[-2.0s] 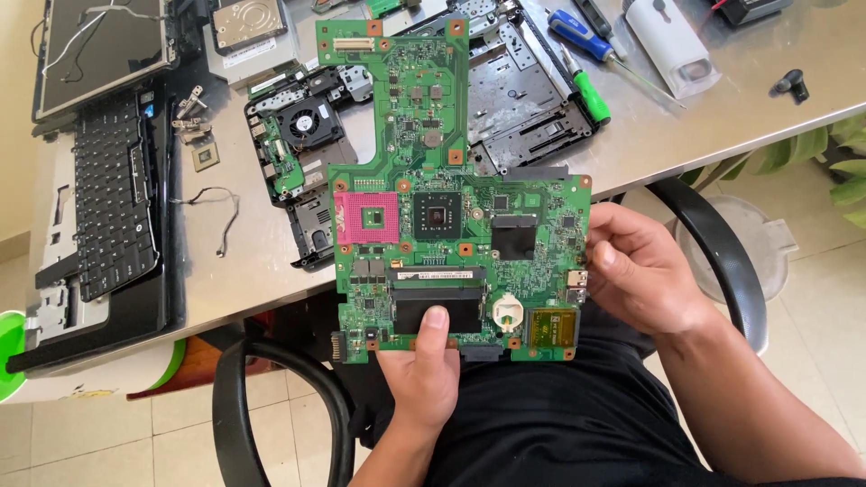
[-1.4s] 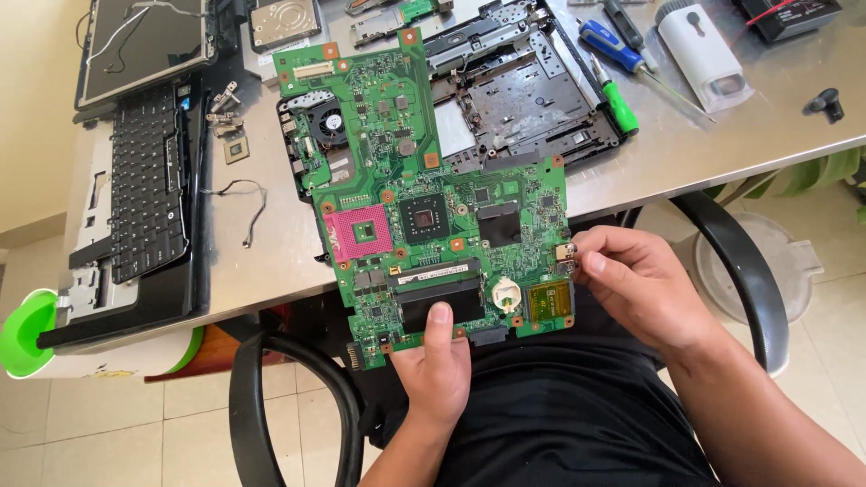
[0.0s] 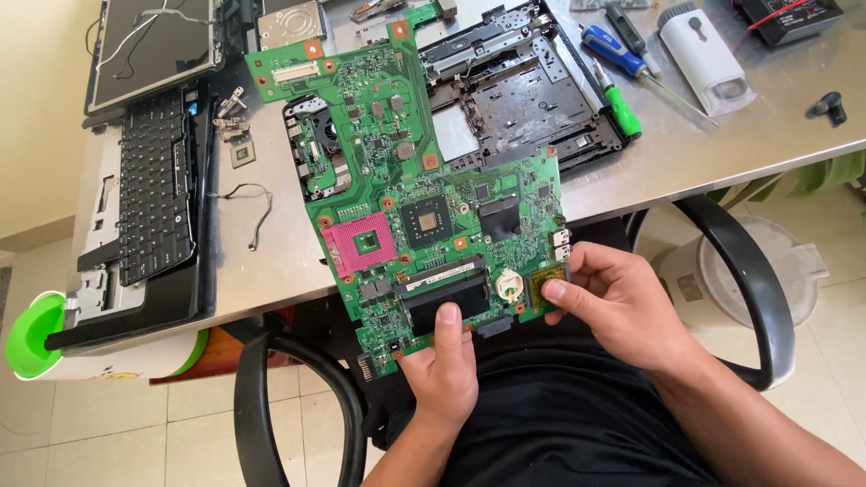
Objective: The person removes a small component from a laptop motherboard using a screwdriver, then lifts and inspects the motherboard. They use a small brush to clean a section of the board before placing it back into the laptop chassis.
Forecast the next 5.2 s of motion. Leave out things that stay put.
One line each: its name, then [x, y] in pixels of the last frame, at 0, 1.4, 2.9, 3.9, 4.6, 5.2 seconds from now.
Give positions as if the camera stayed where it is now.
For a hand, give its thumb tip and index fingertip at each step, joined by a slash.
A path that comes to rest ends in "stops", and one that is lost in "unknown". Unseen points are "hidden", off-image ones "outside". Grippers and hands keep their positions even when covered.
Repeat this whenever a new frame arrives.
green laptop motherboard: [434, 227] [415, 226] [393, 160] [398, 113] [346, 98] [353, 102]
white cleaning brush with gray bristles: [704, 54] [704, 54] [704, 54] [704, 47] [576, 216] [572, 242]
left hand: [453, 316]/[446, 375] [419, 312]/[423, 306] [381, 255]/[381, 220] [414, 212]/[391, 173] [405, 216]/[359, 176] [418, 223]/[365, 187]
right hand: [546, 287]/[562, 294] [582, 335]/[550, 310] [546, 325]/[517, 256] [703, 75]/[730, 41] [608, 251]/[635, 186] [602, 267]/[627, 203]

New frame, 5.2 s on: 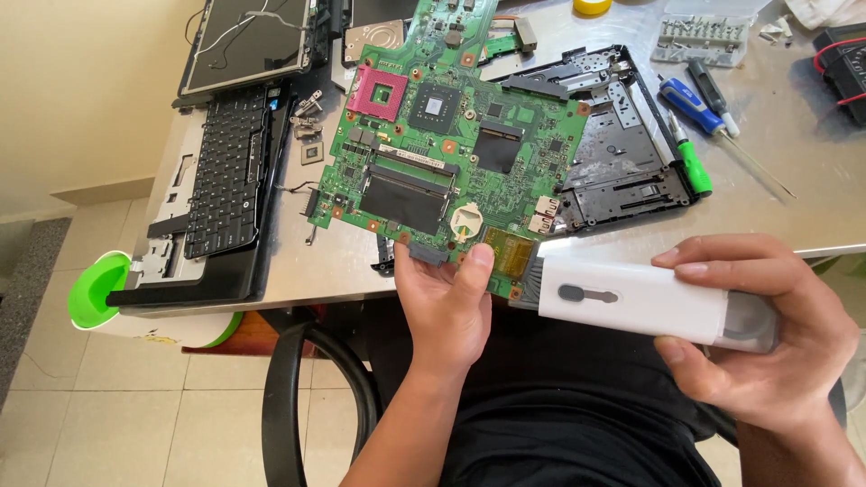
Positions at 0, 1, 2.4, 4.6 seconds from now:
green laptop motherboard: [440, 130] [449, 139] [462, 144] [501, 123]
white cleaning brush with gray bristles: [645, 300] [657, 286] [636, 306] [825, 159]
right hand: [666, 328]/[700, 269] [678, 309]/[708, 253] [659, 332]/[679, 273] [823, 167]/[858, 133]

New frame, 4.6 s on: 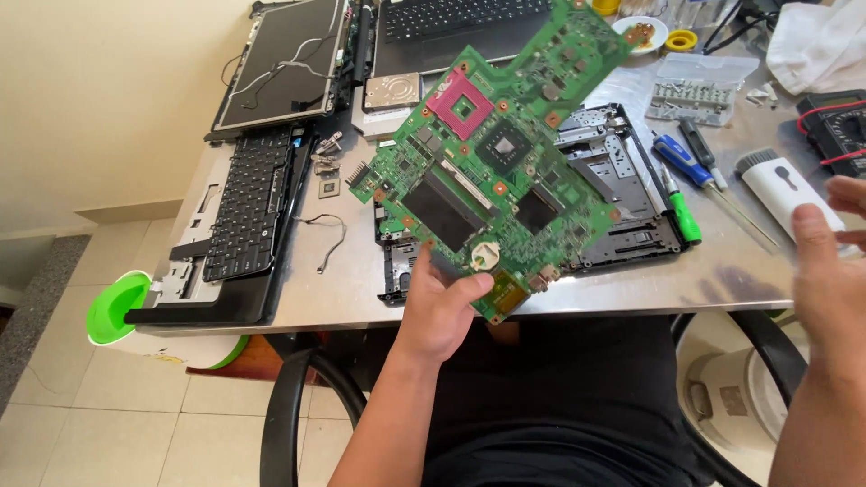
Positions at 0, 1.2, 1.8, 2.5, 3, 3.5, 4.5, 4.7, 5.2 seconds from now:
green laptop motherboard: [501, 160] [554, 233] [546, 231] [570, 255] [563, 251] [557, 254] [500, 239] [465, 230] [533, 199]
left hand: [484, 276]/[444, 232] [525, 315]/[523, 316] [528, 319]/[523, 350] [506, 321]/[517, 291] [506, 320]/[514, 292] [537, 328]/[520, 306] [508, 324]/[470, 283] [462, 303]/[444, 279] [510, 254]/[465, 237]
right hand: [793, 210]/[822, 180] [639, 273]/[636, 272] [629, 291]/[640, 300] [678, 293]/[690, 309] [675, 287]/[679, 309] [661, 289]/[672, 280] [648, 369]/[632, 357] [688, 293]/[717, 277] [614, 257]/[636, 203]

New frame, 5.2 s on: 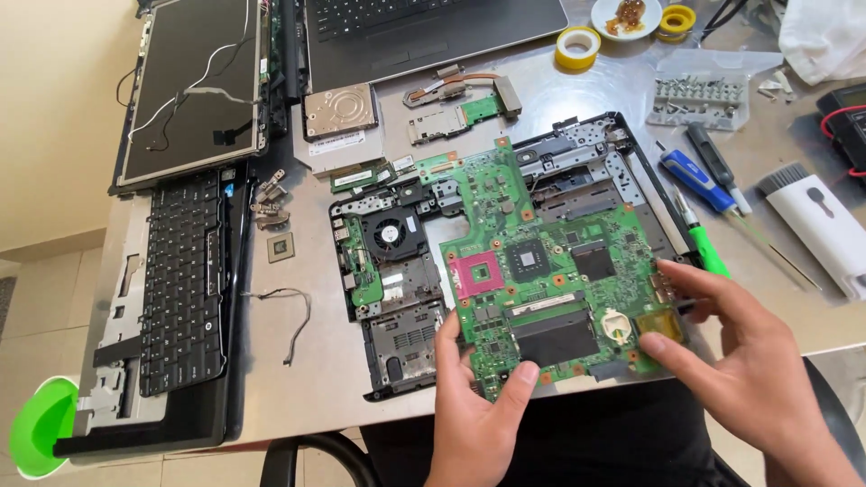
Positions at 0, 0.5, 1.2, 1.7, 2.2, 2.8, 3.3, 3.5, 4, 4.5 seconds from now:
green laptop motherboard: [537, 268] [562, 233] [568, 258] [572, 224] [564, 233] [553, 258] [548, 251] [544, 252] [544, 257] [551, 260]
left hand: [523, 357]/[458, 312] [520, 301]/[476, 257] [417, 199]/[414, 176] [536, 359]/[464, 238] [529, 354]/[475, 264] [519, 375]/[472, 293] [510, 366]/[478, 306] [506, 368]/[475, 310] [498, 378]/[474, 314] [505, 383]/[473, 311]
right hand: [645, 342]/[663, 267] [629, 388]/[624, 230] [644, 305]/[625, 280] [639, 293]/[627, 267] [632, 299]/[620, 275] [625, 323]/[612, 299] [620, 316]/[605, 292] [616, 316]/[601, 291] [605, 323]/[593, 292] [618, 329]/[607, 300]

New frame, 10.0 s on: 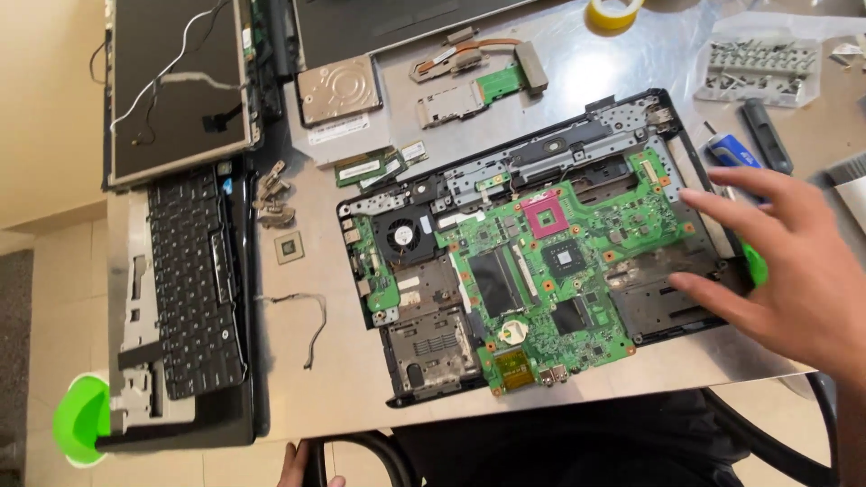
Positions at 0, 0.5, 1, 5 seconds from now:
green laptop motherboard: [562, 265] [551, 256] [562, 287] [619, 290]
left hand: [343, 476]/[322, 431] [449, 463]/[437, 408] [322, 451]/[301, 432] [447, 466]/[443, 394]
right hand: [682, 281]/[686, 193] [608, 267]/[533, 195] [617, 300]/[562, 219] [660, 364]/[648, 327]

